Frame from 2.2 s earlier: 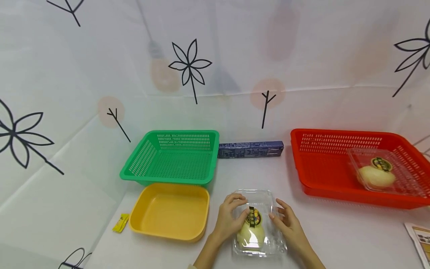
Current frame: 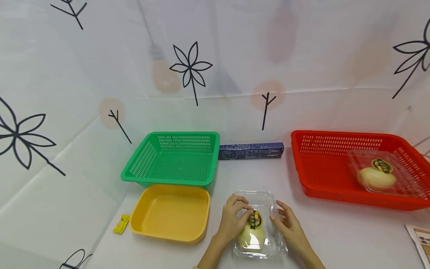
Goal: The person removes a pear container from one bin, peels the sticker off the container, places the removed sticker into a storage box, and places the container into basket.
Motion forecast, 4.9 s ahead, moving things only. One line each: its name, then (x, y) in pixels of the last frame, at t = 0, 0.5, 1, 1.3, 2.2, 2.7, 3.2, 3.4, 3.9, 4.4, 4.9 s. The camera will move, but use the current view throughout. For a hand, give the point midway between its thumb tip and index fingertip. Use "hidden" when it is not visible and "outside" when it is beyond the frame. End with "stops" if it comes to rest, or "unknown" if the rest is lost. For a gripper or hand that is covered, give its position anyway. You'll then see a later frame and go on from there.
right hand: (280, 210) (277, 210) (274, 204) stops

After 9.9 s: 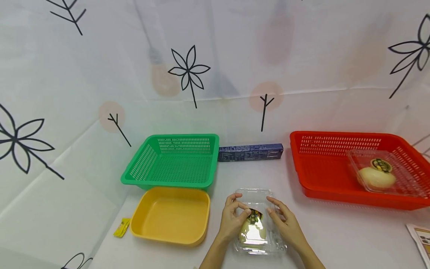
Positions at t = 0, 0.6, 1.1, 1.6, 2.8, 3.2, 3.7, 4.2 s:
left hand: (256, 212) (256, 212) (255, 213) (255, 212) (261, 208) (256, 201) (260, 207) (259, 203)

